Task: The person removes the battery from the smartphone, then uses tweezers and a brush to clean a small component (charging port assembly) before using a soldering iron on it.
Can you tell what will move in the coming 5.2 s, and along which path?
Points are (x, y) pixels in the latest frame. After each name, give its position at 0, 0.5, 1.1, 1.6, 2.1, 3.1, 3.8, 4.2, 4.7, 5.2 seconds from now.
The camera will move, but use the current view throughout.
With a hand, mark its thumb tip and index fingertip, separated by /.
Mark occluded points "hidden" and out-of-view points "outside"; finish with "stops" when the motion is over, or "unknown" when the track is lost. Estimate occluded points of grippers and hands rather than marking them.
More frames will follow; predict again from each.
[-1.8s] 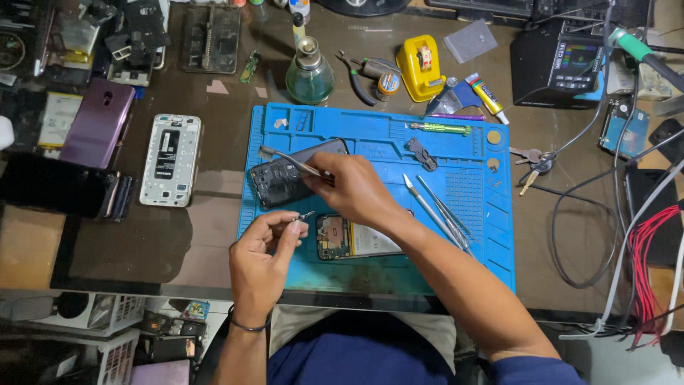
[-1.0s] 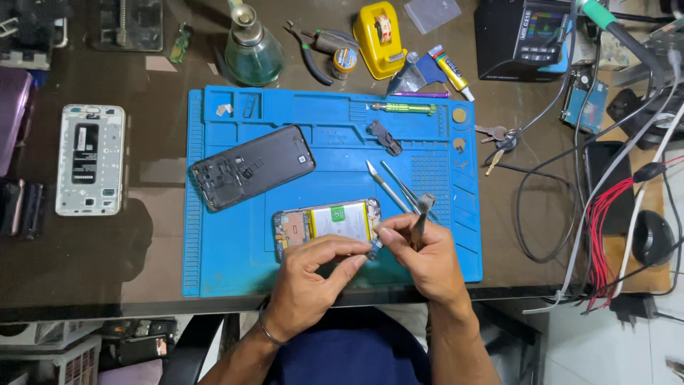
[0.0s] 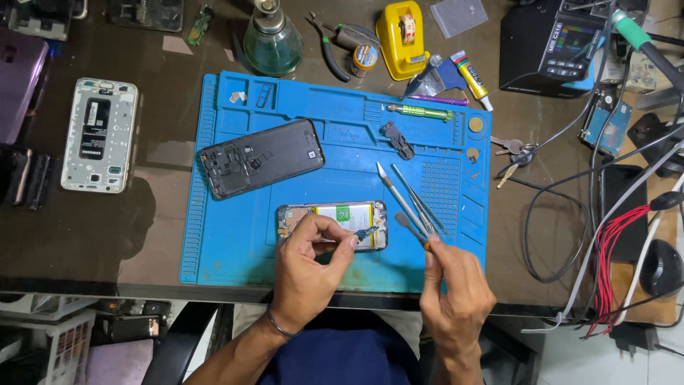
small charging port circuit board: (364, 233) (383, 260) (371, 243) (371, 238) (375, 244) (387, 255) (381, 256) (373, 263) (412, 244) (362, 241)
small brush with orange-brown handle: (424, 244) (430, 266) (426, 268) (428, 259) (448, 240) (437, 251) (428, 256) (420, 273) (441, 271) (390, 258)
opened smartphone with yellow-edged battery: (331, 225) (331, 225) (331, 225) (331, 225) (331, 225) (331, 225) (331, 225) (331, 225) (330, 232) (196, 191)
left hand: (354, 244)/(345, 243) (378, 266)/(371, 262) (376, 261)/(373, 256) (367, 261)/(368, 245) (368, 266)/(374, 251) (380, 269)/(382, 262) (373, 259)/(381, 258) (368, 259)/(374, 254) (345, 265)/(342, 219) (232, 210)/(178, 192)
right hand: (431, 260)/(431, 247) (398, 267)/(396, 261) (408, 288)/(414, 245) (428, 271)/(426, 254) (449, 250)/(451, 232) (402, 258)/(403, 275) (397, 259)/(398, 275) (391, 271)/(394, 287) (429, 268)/(422, 265) (372, 257)/(370, 257)

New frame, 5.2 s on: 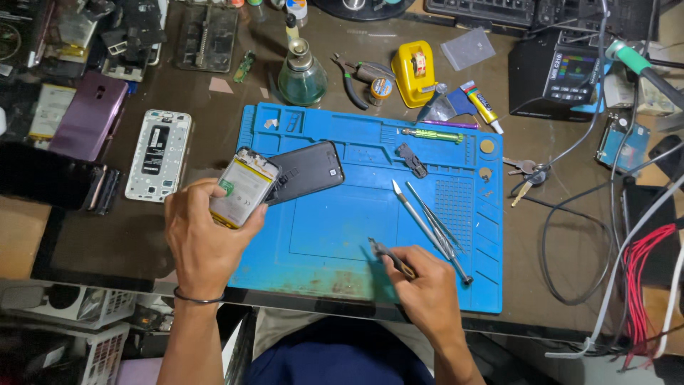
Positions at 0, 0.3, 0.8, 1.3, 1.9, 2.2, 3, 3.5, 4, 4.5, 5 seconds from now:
small charging port circuit board: (378, 252) (368, 240) stops
small brush with orange-brown handle: (404, 268) (394, 256) (465, 232) (462, 231) (461, 233) (473, 241) stops
opened smartphone with yellow-edged battery: (233, 201) (267, 190) stops
small orange flux jar: (379, 91) (379, 91) (379, 91) (379, 91) (379, 91) (379, 91) (385, 87) (373, 228) (392, 262) (347, 241) (341, 235)
round orange jar lid with label: (382, 87) (382, 87) (382, 87) (382, 87) (382, 87) (382, 87) (387, 83) (373, 226) (404, 265) (430, 210) (437, 186)
left hand: (262, 217)/(219, 198) (286, 203)/(254, 189) (291, 205)/(254, 187) (254, 322)/(211, 309) (353, 363)/(338, 314) (387, 111)/(381, 89) (386, 98)/(379, 77) (383, 245)/(378, 215) (401, 284)/(400, 260) (334, 241)/(342, 239) (347, 250)/(343, 225)
right hand: (386, 266)/(385, 266) (383, 254)/(380, 256) (466, 251)/(468, 230) (468, 251)/(474, 234) (473, 254)/(478, 242) (481, 261)/(481, 249) (486, 265)/(483, 253) (472, 263)/(473, 252) (406, 274)/(400, 261) (425, 234)/(435, 207) (483, 198)/(487, 177)

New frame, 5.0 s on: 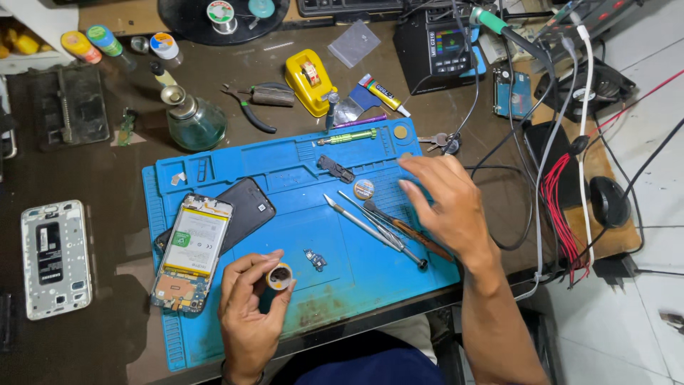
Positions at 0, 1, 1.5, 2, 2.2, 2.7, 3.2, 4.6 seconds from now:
small orange flux jar: (279, 278) (288, 274) (283, 277) (285, 285) (288, 286) (292, 286) stops
metal tweezers: (371, 215) (366, 210) (364, 231) (410, 269) (387, 294) (368, 302) (347, 296) (350, 290)
left hand: (292, 288)/(277, 266) (298, 284)/(291, 265) (299, 290)/(283, 265) (294, 291)/(284, 278) (290, 294)/(286, 282) (291, 290)/(292, 274) stops
right hand: (402, 192)/(399, 172) (362, 219)/(369, 223) (372, 215)/(373, 213) (406, 287)/(420, 249) (380, 313)/(374, 302) (347, 312)/(346, 304) (325, 304)/(323, 300) (330, 301)/(329, 298)

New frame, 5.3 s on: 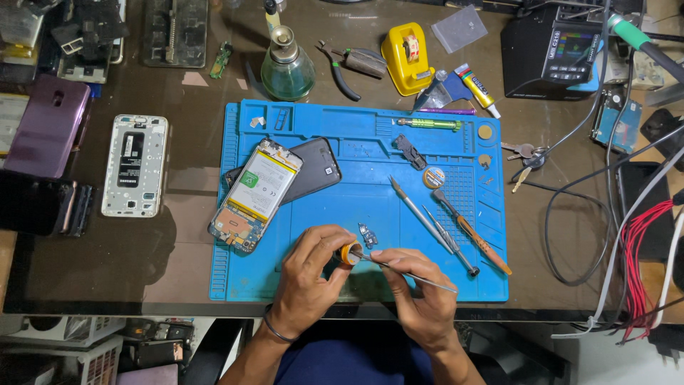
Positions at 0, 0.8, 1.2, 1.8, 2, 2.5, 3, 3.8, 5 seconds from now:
small charging port circuit board: (367, 235) (367, 235) (365, 235) (375, 247) (374, 248) (377, 252) stops
small orange flux jar: (349, 253) (325, 226) stops
metal tweezers: (406, 273) (441, 270) (457, 275) (439, 283) (438, 276) (418, 260) stops
left hand: (351, 257)/(355, 243) (336, 240)/(322, 213) (379, 264)/(369, 249) (367, 265)/(373, 260) (378, 269)/(368, 249) (373, 264)/(374, 250) stops
right hand: (388, 278)/(393, 272) (425, 277)/(437, 268) (446, 284)/(454, 275) (446, 299)/(449, 286) (435, 289)/(436, 268) (437, 268)/(418, 260) (433, 267)/(411, 259) stops

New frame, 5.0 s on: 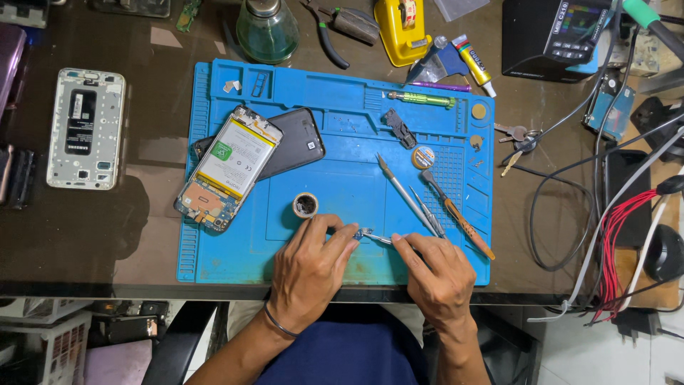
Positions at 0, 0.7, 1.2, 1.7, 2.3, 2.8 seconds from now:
small charging port circuit board: (361, 233) (359, 226) (358, 215) stops
metal tweezers: (398, 243) (395, 238) (394, 226) stops
left hand: (355, 246)/(356, 233) (354, 240)/(354, 227) (352, 228)/(353, 215) stops
right hand: (419, 252)/(395, 242) (426, 246)/(396, 237) (419, 235)/(394, 229) (418, 232)/(391, 225) (415, 232)/(392, 223) (410, 233)/(388, 226)

